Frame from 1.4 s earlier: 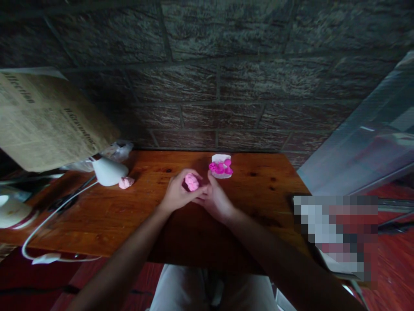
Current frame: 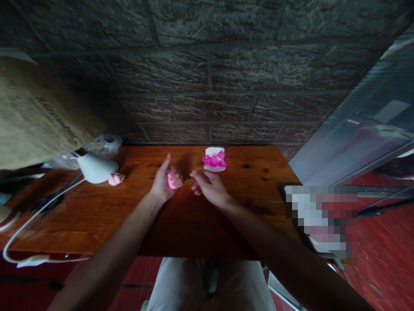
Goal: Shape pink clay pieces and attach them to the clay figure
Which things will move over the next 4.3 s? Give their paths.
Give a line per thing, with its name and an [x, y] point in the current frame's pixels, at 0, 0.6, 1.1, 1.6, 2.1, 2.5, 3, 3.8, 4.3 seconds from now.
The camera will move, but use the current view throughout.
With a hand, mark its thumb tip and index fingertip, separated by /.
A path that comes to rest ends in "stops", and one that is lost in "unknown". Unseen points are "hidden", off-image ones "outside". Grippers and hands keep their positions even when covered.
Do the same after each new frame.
pink clay lump: [171, 181] [185, 175] [193, 179] [194, 183] [190, 172] [190, 176] [183, 179] [190, 176] [192, 183]
left hand: [172, 150]/[168, 176] [176, 152]/[189, 168] [191, 166]/[201, 180] [194, 172]/[199, 178] [196, 170]/[203, 178] [184, 160]/[202, 178] [174, 152]/[181, 182] [187, 159]/[196, 173] [195, 166]/[198, 175]
right hand: [190, 170]/[189, 177] [187, 174]/[187, 175] [181, 181]/[190, 195] [191, 174]/[193, 190] [183, 183]/[190, 194] [188, 181]/[192, 195] [179, 191]/[186, 194] [181, 187]/[182, 188] [182, 176]/[183, 197]

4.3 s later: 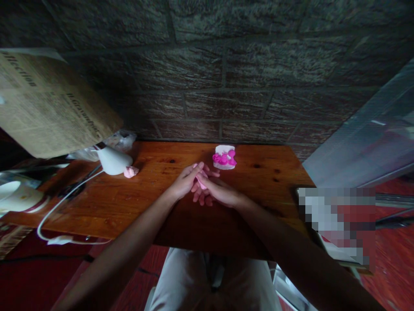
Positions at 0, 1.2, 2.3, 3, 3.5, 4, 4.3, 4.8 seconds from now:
pink clay lump: [202, 179] [199, 170] [204, 172] [207, 171] [214, 131] [199, 172] [197, 180] [202, 179]
left hand: [207, 163]/[208, 172] [203, 164]/[213, 185] [201, 160]/[207, 163] [209, 167]/[209, 176] [219, 126]/[223, 136] [202, 167]/[199, 180] [202, 172]/[199, 185] [203, 169]/[194, 182]
right hand: [193, 172]/[193, 192] [194, 174]/[192, 189] [197, 173]/[198, 185] [207, 161]/[197, 175] [239, 141]/[222, 161] [212, 157]/[209, 172] [196, 182]/[201, 185] [201, 179]/[207, 182]

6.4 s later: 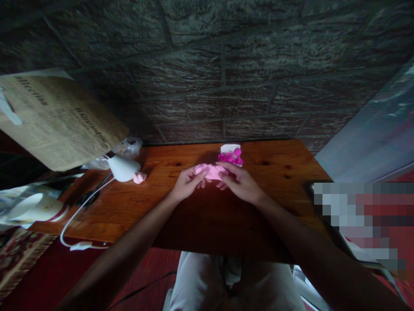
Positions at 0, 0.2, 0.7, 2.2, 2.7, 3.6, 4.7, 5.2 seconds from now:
left hand: [209, 170]/[207, 180] [208, 174]/[207, 182] [215, 186]/[214, 168] [213, 181]/[217, 171] [217, 185]/[211, 179] [218, 185]/[217, 185] [215, 180]/[219, 180] [212, 177]/[214, 184]
right hand: [215, 174]/[213, 163] [208, 186]/[212, 172] [213, 185]/[214, 183] [217, 181]/[214, 178] [215, 179]/[210, 176] [215, 174]/[216, 173] [219, 167]/[222, 168] [218, 170]/[218, 169]

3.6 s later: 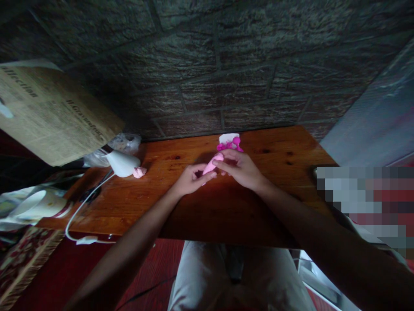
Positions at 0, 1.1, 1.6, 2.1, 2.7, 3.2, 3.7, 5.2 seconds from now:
pink clay lump: [213, 164] [211, 161] [210, 162] [212, 170] [213, 169] [211, 172] [218, 168] [228, 151]
left hand: [217, 174]/[217, 176] [213, 169]/[219, 171] [210, 166]/[214, 175] [217, 181]/[216, 168] [217, 175]/[213, 181] [210, 171]/[218, 175] [217, 171]/[218, 168] [181, 151]/[182, 154]
right hand: [212, 163]/[215, 162] [217, 155]/[220, 157] [215, 158]/[217, 158] [211, 162]/[220, 165] [211, 176]/[210, 163] [213, 168]/[214, 164] [215, 165]/[215, 155] [224, 150]/[224, 151]

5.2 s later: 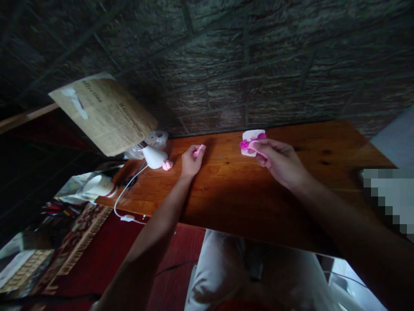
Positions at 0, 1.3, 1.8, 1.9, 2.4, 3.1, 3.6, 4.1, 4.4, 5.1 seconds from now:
pink clay lump: [254, 147] [252, 167] hidden hidden hidden hidden hidden hidden hidden hidden
short pink clay piece: [199, 151] [183, 167] stops
left hand: [205, 147]/[205, 150] [223, 144]/[224, 144] [213, 143]/[216, 143] [214, 143]/[217, 143] [216, 144]/[220, 143] [215, 145]/[219, 144] [214, 145]/[218, 143] stops
right hand: [250, 145]/[250, 147] [238, 153]/[240, 161] [230, 170]/[239, 187] [233, 181]/[226, 182] [231, 202]/[224, 181] [241, 235]/[232, 197] [215, 205]/[218, 170] [236, 239]/[229, 193] [210, 195]/[211, 164] [211, 199]/[212, 167]

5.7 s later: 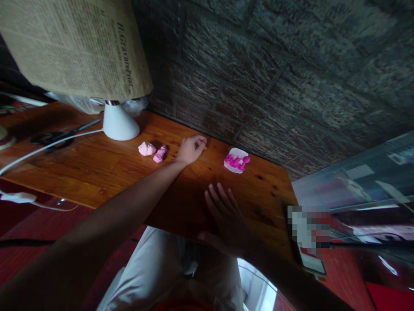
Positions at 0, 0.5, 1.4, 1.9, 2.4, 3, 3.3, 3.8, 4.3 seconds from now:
right hand: [199, 235]/[204, 194] [193, 222]/[201, 184] [249, 188]/[235, 180] [228, 208]/[218, 194] [213, 206]/[209, 189] [235, 214]/[232, 191] [229, 208]/[214, 191] [194, 202]/[196, 179] [211, 224]/[208, 198]

